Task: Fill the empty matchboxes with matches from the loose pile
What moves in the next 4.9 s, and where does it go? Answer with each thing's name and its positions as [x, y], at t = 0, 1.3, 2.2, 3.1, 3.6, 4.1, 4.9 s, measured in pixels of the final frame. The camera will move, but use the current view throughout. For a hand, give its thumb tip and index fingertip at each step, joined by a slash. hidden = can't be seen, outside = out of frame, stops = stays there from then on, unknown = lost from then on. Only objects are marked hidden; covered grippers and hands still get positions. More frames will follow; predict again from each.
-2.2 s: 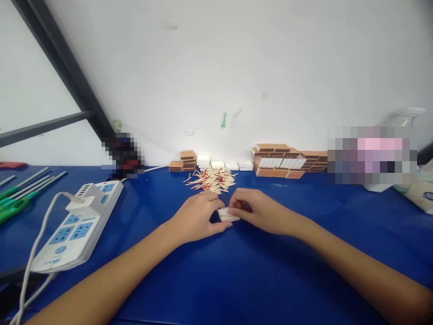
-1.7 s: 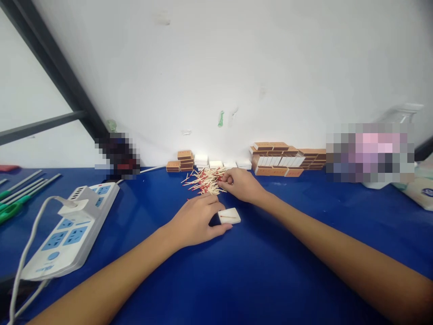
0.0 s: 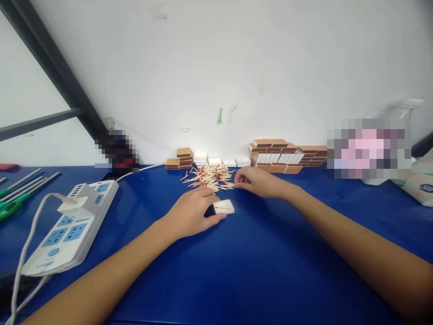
small bunch of matches: [229, 185] [234, 201] [226, 209] stops
right hand: [235, 185]/[237, 186] [238, 198]/[243, 204] [228, 207]/[229, 209] [233, 207]/[235, 213] [227, 209]/[229, 212] [225, 213]/[230, 219] [226, 211]/[230, 215]

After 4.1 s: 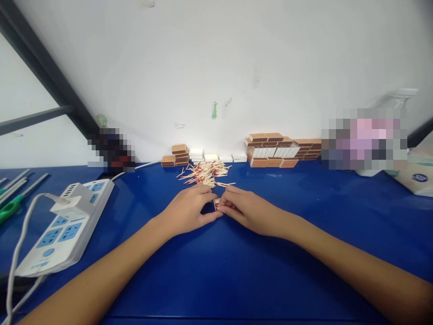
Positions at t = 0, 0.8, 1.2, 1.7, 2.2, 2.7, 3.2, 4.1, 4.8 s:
right hand: [221, 208]/[225, 214] [221, 206]/[225, 211] [225, 203]/[227, 206] [222, 205]/[226, 210] [227, 195]/[230, 198] [238, 182]/[239, 186] [223, 186]/[225, 185] [234, 185]/[236, 188] [230, 188]/[231, 192]

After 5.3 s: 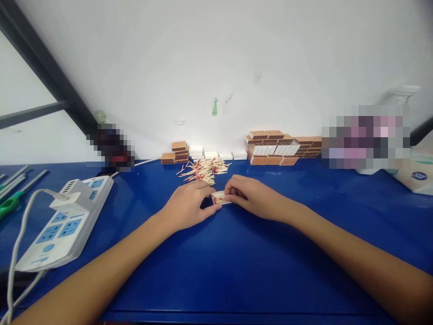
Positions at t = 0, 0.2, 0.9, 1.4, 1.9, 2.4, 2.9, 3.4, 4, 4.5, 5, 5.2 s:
white matchbox tray: [221, 198] [221, 198] [221, 197] [221, 198] [224, 203] [224, 201] [229, 209] [228, 207] [226, 204] stops
small bunch of matches: hidden hidden hidden hidden hidden hidden [222, 171] [223, 178] [228, 182] [221, 190] [221, 199] [222, 200]
left hand: [220, 205]/[216, 197] [220, 205]/[216, 197] [219, 205]/[216, 198] [220, 206]/[217, 197] [222, 208]/[218, 203] [222, 209]/[218, 202] [227, 217]/[223, 207] [225, 216]/[222, 205] [223, 212]/[220, 200] [219, 206]/[215, 199] stops
right hand: [225, 195]/[228, 199] [226, 196]/[227, 200] [229, 195]/[229, 198] [225, 195]/[226, 199] [221, 198]/[222, 200] [224, 198]/[225, 202] [230, 176]/[228, 172] [228, 176]/[228, 178] [231, 180]/[235, 182] [227, 190]/[229, 195] [226, 197]/[226, 201] [225, 198]/[226, 200]

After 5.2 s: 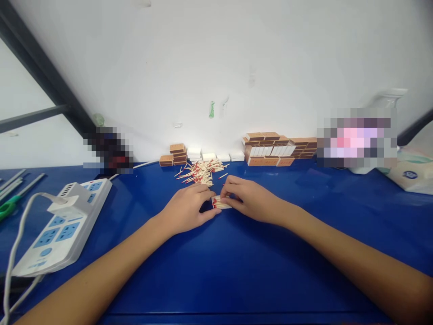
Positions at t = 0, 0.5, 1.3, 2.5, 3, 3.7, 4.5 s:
small bunch of matches: hidden hidden hidden [228, 184] [229, 185] [223, 190] [221, 201]
right hand: [223, 199]/[224, 201] [218, 202]/[215, 206] [216, 206]/[217, 207] [231, 184]/[233, 185] [232, 184]/[234, 187] [228, 188]/[230, 192] [224, 198]/[225, 203]

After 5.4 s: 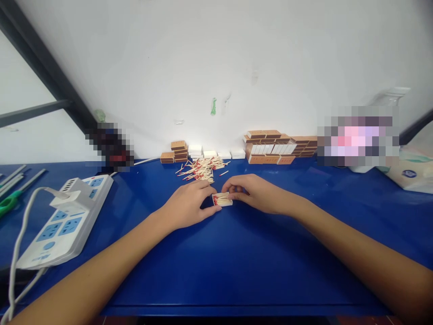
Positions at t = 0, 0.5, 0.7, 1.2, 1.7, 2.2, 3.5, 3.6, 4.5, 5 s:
red-tipped matchstick: [224, 173] [224, 173] [224, 173] [224, 173] [224, 175] [220, 193] hidden hidden hidden hidden
small bunch of matches: hidden hidden hidden hidden hidden hidden [215, 170] [216, 170] [219, 176] [226, 179]
right hand: [228, 194]/[224, 197] [227, 195]/[226, 200] [225, 195]/[226, 199] [224, 197]/[226, 199] [227, 174]/[227, 174] [223, 185]/[226, 188] [220, 172]/[221, 171] [220, 172]/[221, 172] [222, 174]/[225, 176] [232, 180]/[235, 179]

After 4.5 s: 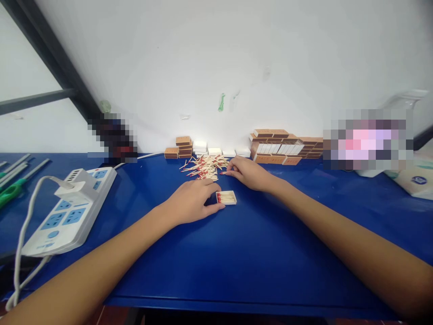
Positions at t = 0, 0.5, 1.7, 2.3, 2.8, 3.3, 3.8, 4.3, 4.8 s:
small bunch of matches: [223, 173] [230, 176] [227, 179] [224, 180] [223, 181] [229, 181] [227, 181] stops
right hand: [226, 172]/[229, 174] [237, 178]/[240, 177] [234, 179]/[236, 179] [232, 179]/[230, 180] [229, 179]/[231, 180] [236, 179]/[237, 179] [237, 177]/[238, 181] [230, 180]/[232, 181] [230, 180]/[231, 179]

